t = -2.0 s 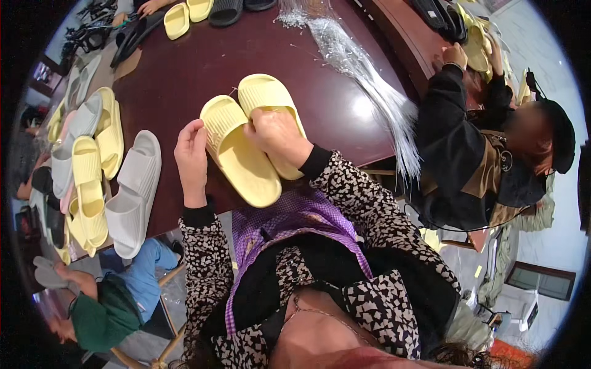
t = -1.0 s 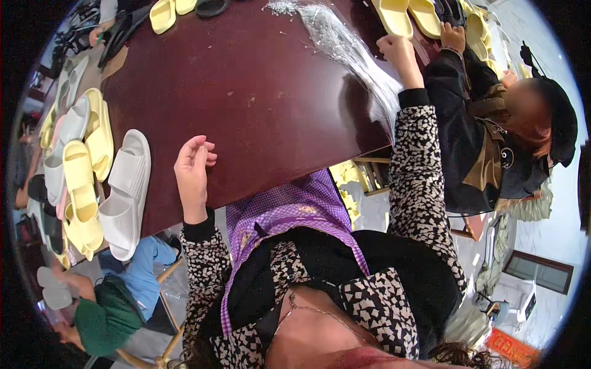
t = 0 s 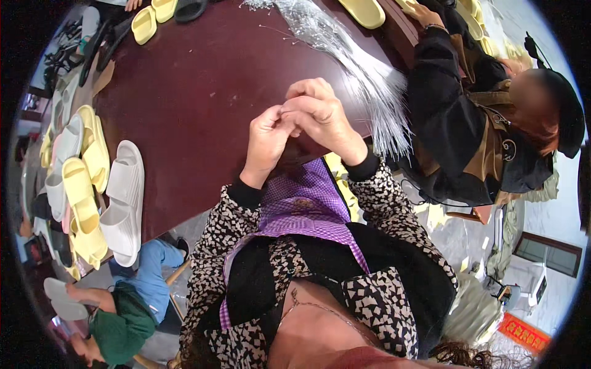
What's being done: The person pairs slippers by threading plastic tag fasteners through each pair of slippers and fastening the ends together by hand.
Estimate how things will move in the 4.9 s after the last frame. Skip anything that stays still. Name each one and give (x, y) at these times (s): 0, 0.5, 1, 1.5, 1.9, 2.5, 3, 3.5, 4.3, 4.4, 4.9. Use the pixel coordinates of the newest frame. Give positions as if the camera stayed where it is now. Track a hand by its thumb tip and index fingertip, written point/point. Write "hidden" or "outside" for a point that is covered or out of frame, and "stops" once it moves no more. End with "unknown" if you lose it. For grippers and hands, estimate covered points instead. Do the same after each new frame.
light grey slipper: (121, 229) (121, 229) (121, 229) (121, 229) (130, 237) (183, 186) (182, 168) (188, 176) (213, 149) stops
light grey slipper: (126, 181) (126, 181) (126, 181) (126, 181) (137, 185) (231, 120) (239, 94) (309, 108) (256, 135) stops
clear plastic tag fastener: (288, 111) (197, 123) (212, 167) (263, 123) (238, 110) hidden hidden (248, 88) (234, 91) (232, 92) (221, 94)
left hand: (292, 115)/(296, 111) (178, 120)/(182, 115) (212, 163)/(217, 159) (127, 267)/(118, 273) (128, 243)/(124, 232) (181, 197)/(176, 181) (169, 190)/(161, 174) (153, 155)/(154, 144) (246, 94)/(238, 82) (246, 94)/(240, 84) (202, 97)/(201, 93)
right hand: (290, 117)/(287, 107) (358, 104)/(357, 93) (275, 165)/(267, 156) (298, 149)/(293, 149) (285, 127)/(279, 128) (267, 86)/(267, 94) (271, 69)/(274, 84) (309, 38)/(316, 49) (249, 79)/(240, 69) (246, 87)/(239, 75) (240, 88)/(235, 82)

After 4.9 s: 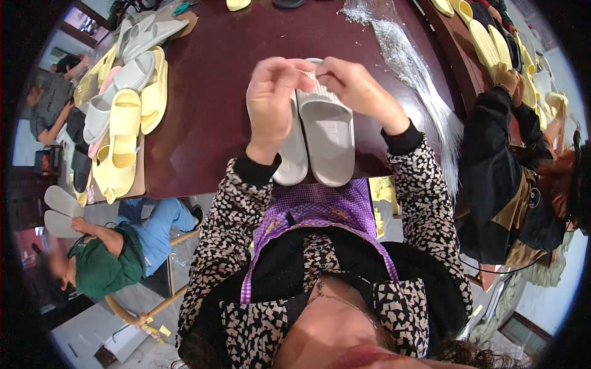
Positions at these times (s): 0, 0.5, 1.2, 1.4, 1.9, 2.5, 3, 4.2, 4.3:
clear plastic tag fastener: (309, 76) (252, 115) (300, 195) (301, 165) (305, 120) (331, 102) (321, 75) (291, 71) (292, 71)
left hand: (296, 70)/(297, 67) (250, 114)/(254, 113) (272, 146)/(273, 147) (274, 134)/(274, 133) (290, 118)/(290, 112) (296, 113)/(294, 103) (296, 110)/(295, 103) (296, 121)/(294, 122) (295, 121)/(293, 119)
right hand: (324, 78)/(322, 72) (356, 113)/(347, 110) (343, 192)/(335, 187) (336, 165)/(330, 161) (327, 123)/(325, 120) (344, 98)/(342, 95) (330, 71)/(346, 75) (285, 65)/(283, 63) (289, 60)/(286, 58)

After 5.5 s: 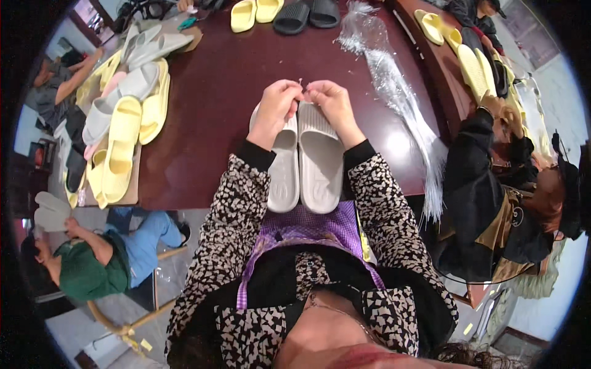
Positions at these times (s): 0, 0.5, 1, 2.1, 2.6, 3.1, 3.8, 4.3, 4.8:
light grey slipper: (280, 155) (278, 156) (279, 158) (275, 153) (291, 140) (368, 108) (461, 84) stops
light grey slipper: (320, 153) (319, 154) (320, 155) (321, 152) (336, 125) (401, 84) (484, 103) stops
light grey slipper: hidden hidden hidden hidden hidden hidden (148, 198) (148, 198) (203, 159)
light grey slipper: hidden hidden hidden hidden hidden hidden (174, 153) (174, 153) (249, 115)
left hand: (298, 90)/(301, 92) (302, 88)/(303, 90) (303, 91)/(304, 92) (267, 90)/(268, 85) (256, 117)/(257, 112) (250, 125)/(251, 120) (256, 162)/(255, 154) (131, 193)/(122, 191) (167, 176)/(171, 162)
right hand: (308, 94)/(306, 90) (309, 93)/(307, 93) (309, 94)/(306, 94) (332, 107)/(329, 99) (305, 129)/(317, 128) (375, 86)/(383, 89) (388, 118)/(386, 119) (359, 160)/(358, 155) (327, 135)/(324, 128)

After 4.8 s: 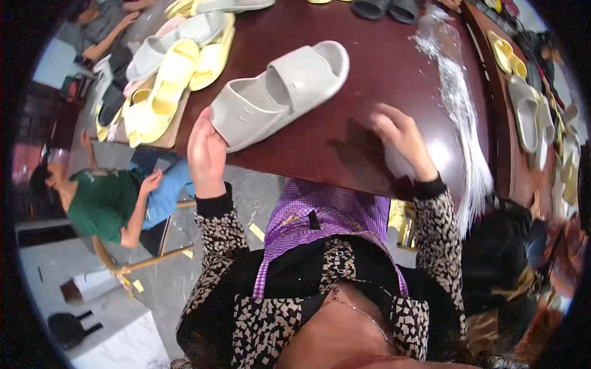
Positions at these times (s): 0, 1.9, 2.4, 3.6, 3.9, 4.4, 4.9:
light grey slipper: (249, 111) (310, 110) stops
light grey slipper: (305, 78) (361, 116) stops
clear plastic tag fastener: hidden (420, 69) (404, 75) (318, 80) (329, 105) (333, 125) (354, 128)
left hand: (205, 122)/(211, 109) (346, 98)/(353, 88) (393, 108)/(397, 100) (302, 81)/(302, 77) (308, 105)/(308, 101) (296, 121)/(295, 118) (334, 131)/(336, 124)
right hand: (381, 116)/(378, 110) (432, 79)/(432, 76) (426, 90)/(427, 88) (444, 107)/(445, 100) (378, 104)/(375, 92) (372, 138)/(367, 133) (382, 135)/(376, 131)

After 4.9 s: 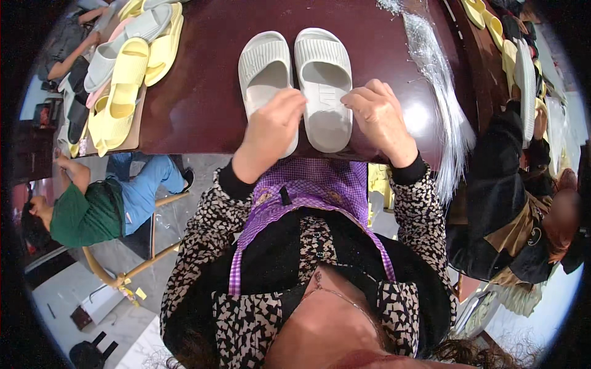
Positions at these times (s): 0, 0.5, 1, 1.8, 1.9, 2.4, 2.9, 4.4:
light grey slipper: (268, 90) (268, 90) (268, 90) (268, 90) (268, 90) (268, 90) (283, 101) (306, 124)
light grey slipper: (324, 89) (324, 89) (324, 89) (324, 89) (324, 89) (324, 89) (324, 89) (355, 127)
clear plastic tag fastener: (323, 101) (332, 111) (319, 168) (339, 59) (347, 44) (345, 31) (278, 40) (333, 45)
left hand: (301, 107)/(303, 99) (319, 120)/(322, 113) (300, 170)/(303, 165) (305, 96)/(301, 97) (303, 95)/(298, 96) (307, 98)/(303, 96) (312, 101)/(310, 97) (329, 53)/(331, 53)
right hand: (356, 106)/(349, 102) (360, 115)/(350, 106) (348, 164)/(340, 157) (349, 77)/(341, 70) (357, 59)/(353, 53) (344, 34)/(348, 36) (282, 37)/(280, 36) (339, 40)/(336, 42)

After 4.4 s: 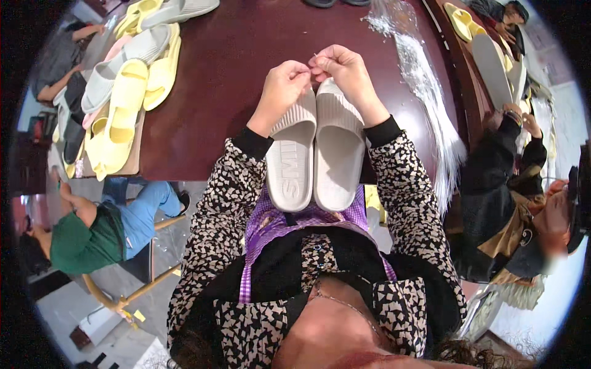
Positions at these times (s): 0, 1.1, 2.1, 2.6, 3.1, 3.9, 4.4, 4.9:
light grey slipper: (291, 148) (282, 143) (259, 139) (272, 165) (275, 162) (279, 147) (279, 147) (293, 112)
light grey slipper: (339, 146) (331, 138) (308, 132) (320, 168) (322, 164) (327, 155) (329, 134) (343, 100)
clear plastic tag fastener: (311, 65) (313, 65) (291, 58) (312, 94) (312, 94) (307, 86) (299, 72) (313, 47)
left hand: (308, 74)/(310, 72) (307, 66)/(306, 65) (293, 64)/(296, 64) (309, 92)/(310, 93) (309, 95)/(311, 99) (302, 84)/(305, 87) (240, 91)/(238, 82) (243, 91)/(244, 86)
right hand: (316, 58)/(314, 61) (318, 68)/(317, 66) (302, 61)/(303, 60) (322, 89)/(323, 89) (323, 93)/(321, 95) (342, 99)/(342, 93) (311, 145)/(302, 129) (320, 102)/(323, 96)

